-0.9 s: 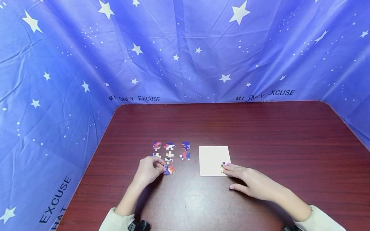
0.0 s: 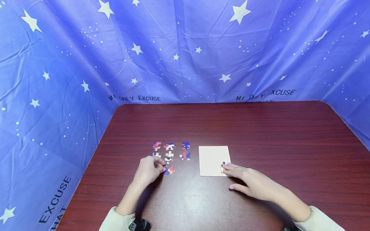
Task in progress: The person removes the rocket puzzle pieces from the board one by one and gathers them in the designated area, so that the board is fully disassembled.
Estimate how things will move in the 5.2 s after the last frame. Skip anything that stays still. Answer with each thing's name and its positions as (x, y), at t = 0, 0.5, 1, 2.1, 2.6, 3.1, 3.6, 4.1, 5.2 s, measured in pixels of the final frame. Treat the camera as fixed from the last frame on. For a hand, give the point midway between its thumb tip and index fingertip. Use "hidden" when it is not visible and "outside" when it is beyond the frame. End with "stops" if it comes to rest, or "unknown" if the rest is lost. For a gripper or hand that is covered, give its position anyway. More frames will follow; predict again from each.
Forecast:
purple and yellow puzzle piece: (225, 167) (225, 167) (225, 167) (225, 168) (226, 167) (227, 168) (217, 167) (203, 170) (185, 169)
left hand: (167, 169) (173, 166) (199, 163) (229, 171) (228, 166) (228, 167) (218, 164) (204, 166) (185, 166)
right hand: (229, 180) (228, 177) (229, 171) (226, 163) stops

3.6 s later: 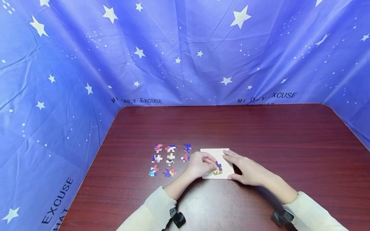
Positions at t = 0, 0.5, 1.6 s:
purple and yellow puzzle piece: (218, 169) (204, 172) (186, 171)
left hand: (219, 166) (206, 168) (186, 168)

